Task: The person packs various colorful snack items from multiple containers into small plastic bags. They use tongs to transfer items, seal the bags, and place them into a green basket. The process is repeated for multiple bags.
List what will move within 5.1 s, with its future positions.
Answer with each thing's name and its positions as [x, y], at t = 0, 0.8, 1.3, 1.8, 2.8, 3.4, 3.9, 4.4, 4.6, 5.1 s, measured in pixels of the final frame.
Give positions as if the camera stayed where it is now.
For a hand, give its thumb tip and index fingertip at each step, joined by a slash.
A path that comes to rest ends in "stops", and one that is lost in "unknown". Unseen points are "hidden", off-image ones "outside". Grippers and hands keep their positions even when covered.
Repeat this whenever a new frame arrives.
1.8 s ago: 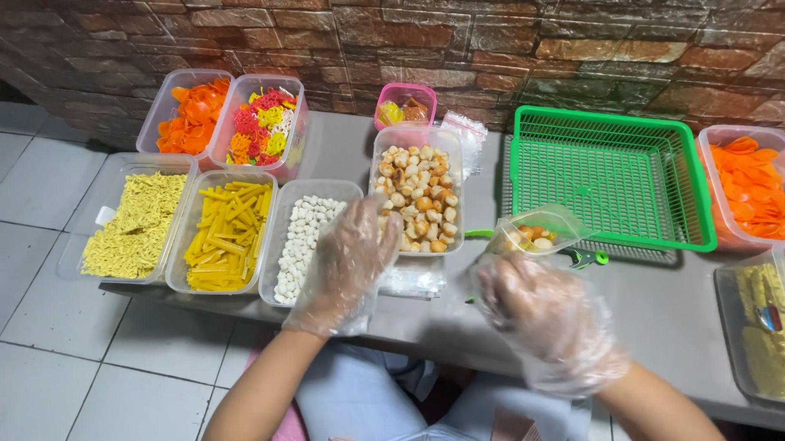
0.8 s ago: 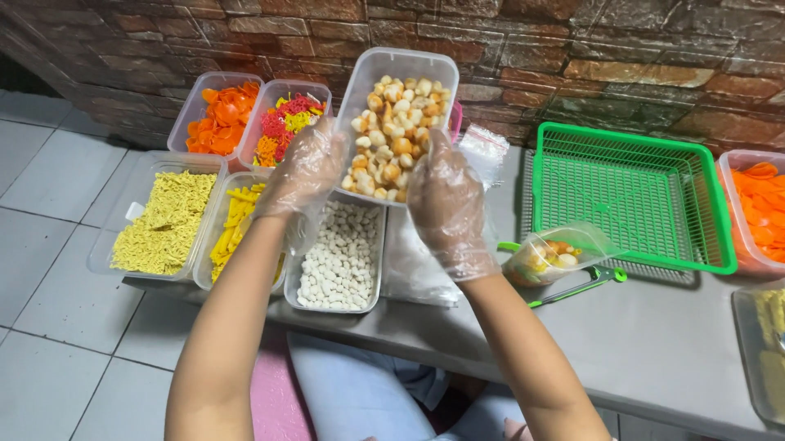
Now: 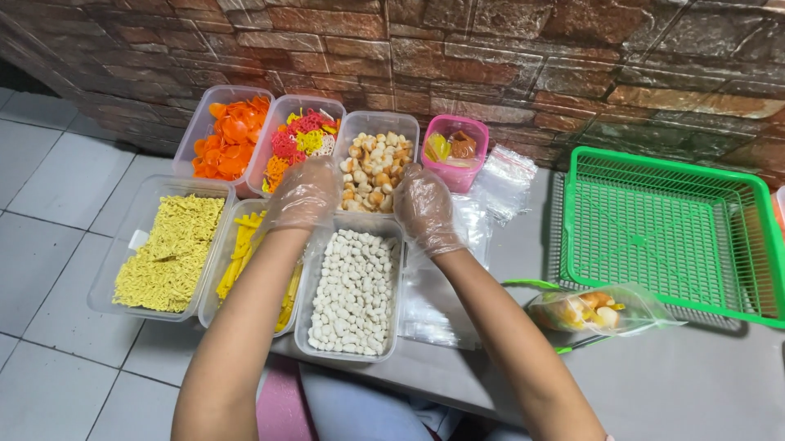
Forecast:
clear plastic bag of mixed snacks: [589, 310] [589, 310] [589, 310] [589, 310] [589, 310] [576, 303] [569, 302] [602, 302] [642, 302] [661, 323]
clear tub of white pellets: [352, 289] [352, 289] [350, 267] [388, 253] [433, 256] [432, 259] [434, 268] stops
green-tipped tongs: [586, 338] [586, 338] [586, 338] [586, 338] [586, 338] [586, 338] [585, 338] [637, 348] [661, 340] [665, 372]
left hand: [330, 186]/[329, 179] [338, 201]/[330, 201] [326, 250]/[303, 230] [352, 240]/[340, 224] [395, 237]/[392, 230] [388, 243]/[382, 249] [533, 361]/[550, 351] [561, 348]/[585, 334] [584, 349]/[610, 330] [617, 359]/[608, 331]
right hand: [400, 176]/[405, 176] [372, 242]/[398, 235] [385, 236]/[391, 218] [434, 216]/[440, 214] [446, 273]/[458, 243] [625, 280]/[620, 281] [623, 285]/[612, 288] [699, 297]/[665, 285] [751, 314]/[715, 287] [698, 325]/[732, 293]

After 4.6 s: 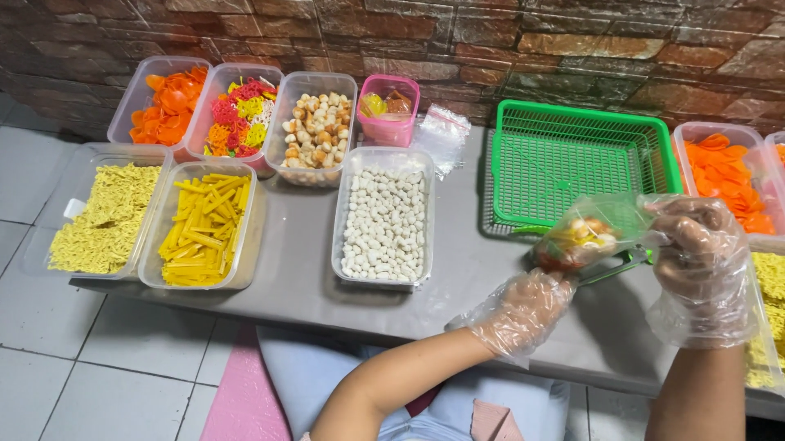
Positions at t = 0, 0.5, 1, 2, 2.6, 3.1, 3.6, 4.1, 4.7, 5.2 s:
clear plastic bag of mixed snacks: [581, 238] [589, 245] [584, 253] [577, 254] [579, 263] [591, 289] [584, 290] [599, 247] [619, 243] [602, 255]
left hand: [545, 303]/[566, 282] [573, 306]/[564, 283] [556, 307]/[552, 280] [554, 316]/[543, 295] [548, 314]/[540, 287] [514, 298]/[520, 269] [500, 279]/[503, 257] [525, 278]/[527, 257] [557, 277]/[555, 258] [543, 264]/[545, 261]
right hand: [684, 250]/[651, 228] [637, 261]/[662, 227] [623, 262]/[630, 249] [617, 264]/[640, 234] [692, 298]/[703, 274] [506, 295]/[507, 284] [475, 313]/[468, 311] [500, 316]/[486, 304] [564, 312]/[544, 305] [626, 281]/[634, 267]

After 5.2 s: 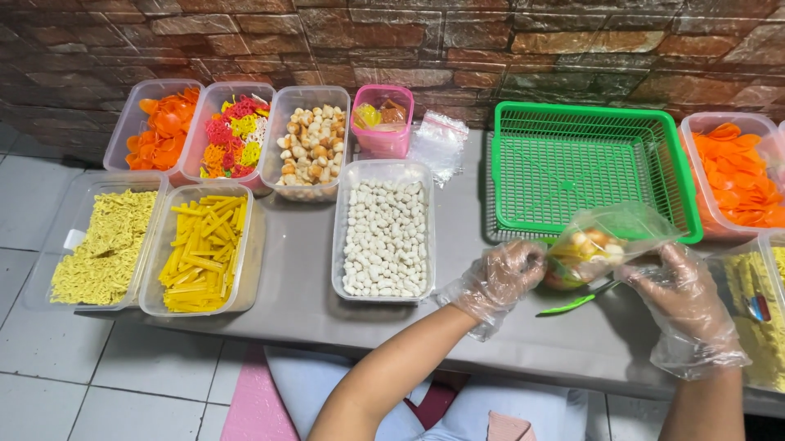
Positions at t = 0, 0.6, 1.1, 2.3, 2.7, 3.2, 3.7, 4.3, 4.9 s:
clear plastic bag of mixed snacks: [594, 250] [596, 245] [607, 264] [581, 304] [584, 313] [571, 236] [577, 236] [582, 247] [594, 253]
left hand: [538, 262]/[540, 258] [547, 266]/[547, 259] [558, 281]/[557, 258] [565, 277]/[581, 260] [577, 318]/[594, 277] [588, 260]/[564, 229] [591, 257]/[540, 212] [591, 277]/[528, 212] [583, 273]/[537, 217]
right hand: [623, 274]/[630, 260] [627, 258]/[635, 245] [646, 271]/[646, 255] [617, 235]/[625, 233] [611, 230]/[624, 227] [621, 228]/[616, 230] [597, 248]/[607, 233] [610, 254]/[622, 242] [647, 252]/[647, 245]

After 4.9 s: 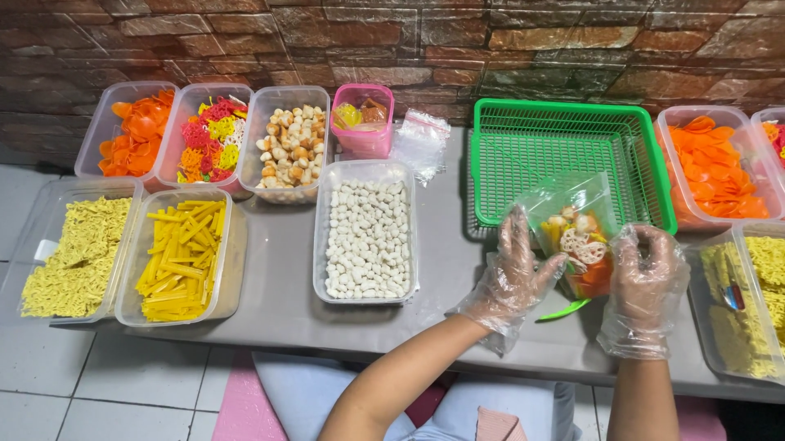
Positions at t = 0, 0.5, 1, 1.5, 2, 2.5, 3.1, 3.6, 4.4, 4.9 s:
clear plastic bag of mixed snacks: [574, 240] [537, 258] [515, 270] [490, 248] stops
small empty zip bag: hidden hidden hidden hidden hidden hidden hidden hidden [390, 209] [380, 243]
left hand: [564, 260]/[519, 206] [500, 262]/[479, 238] [488, 287]/[475, 258] [459, 317]/[449, 293] [364, 324]/[376, 320] [351, 314]/[362, 308] [346, 310]/[354, 304] [346, 311]/[356, 306] [340, 262]/[322, 230] [367, 237]/[361, 218]
right hand: [625, 237]/[625, 231] [578, 243]/[575, 238] [563, 250]/[558, 237] [496, 216]/[492, 207] [418, 141]/[437, 137] [422, 152]/[434, 152] [427, 148]/[439, 150] [426, 142]/[443, 142] [416, 208]/[417, 204] [450, 277]/[444, 242]

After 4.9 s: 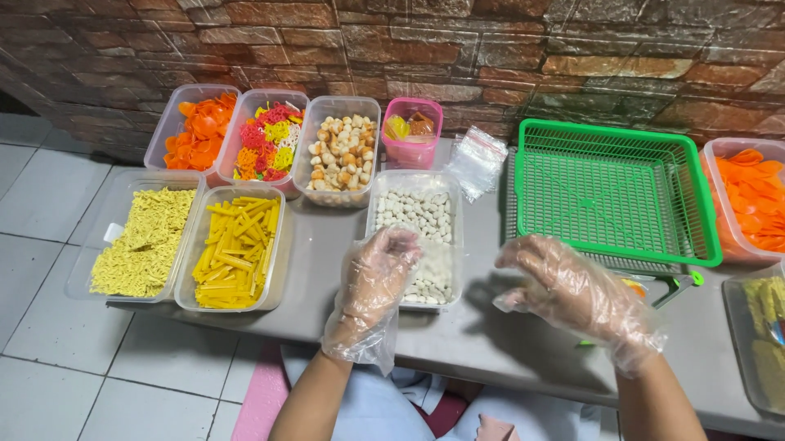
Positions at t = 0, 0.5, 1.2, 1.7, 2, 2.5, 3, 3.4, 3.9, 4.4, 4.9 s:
clear plastic bag of mixed snacks: [633, 288] [575, 246] [514, 202] [504, 195] [499, 196] [483, 206] stops
small empty zip bag: [432, 260] [430, 262] [432, 264] [437, 267] [436, 264] [434, 266] [396, 202] [395, 205] [394, 199] stops
left hand: [419, 252]/[415, 234] [414, 253]/[409, 239] [417, 254]/[411, 242] [417, 256]/[412, 244] [415, 255]/[411, 243] [416, 255]/[411, 243] [392, 195]/[393, 187] [401, 217]/[402, 205] [385, 211]/[382, 212] [386, 217]/[381, 212] [390, 218]/[382, 212]
right hand: [503, 300]/[499, 264] [516, 287]/[501, 264] [560, 194]/[560, 207] [505, 189]/[524, 177] [497, 205]/[517, 177] [467, 239]/[476, 195] [407, 218]/[408, 208] [397, 219]/[397, 203] [403, 223]/[405, 201] [395, 235]/[394, 199] [392, 238]/[392, 202]

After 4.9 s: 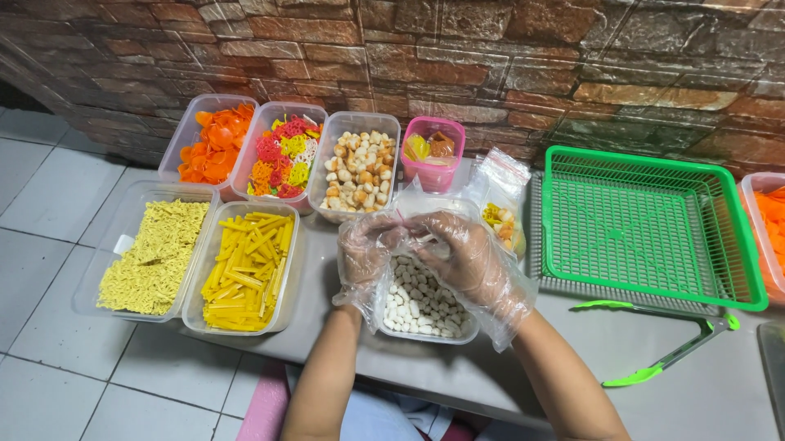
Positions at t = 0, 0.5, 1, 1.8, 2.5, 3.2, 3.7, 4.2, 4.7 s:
small empty zip bag: [408, 211] [408, 212] [409, 214] [408, 220] [436, 207] [473, 220] [490, 218] stops
left hand: [409, 228]/[400, 222] [405, 227]/[399, 223] [405, 228]/[399, 223] [409, 233]/[405, 230] [435, 225]/[433, 215] [465, 222]/[477, 211] [490, 223]/[499, 213] [500, 221]/[503, 213] [500, 218]/[504, 216]
right hand: [411, 249]/[414, 214] [411, 247]/[417, 212] [412, 250]/[408, 229] [420, 247]/[418, 238] [431, 231]/[432, 223] [461, 234]/[484, 215] [479, 243]/[502, 213] [483, 242]/[504, 213] [485, 242]/[506, 212]

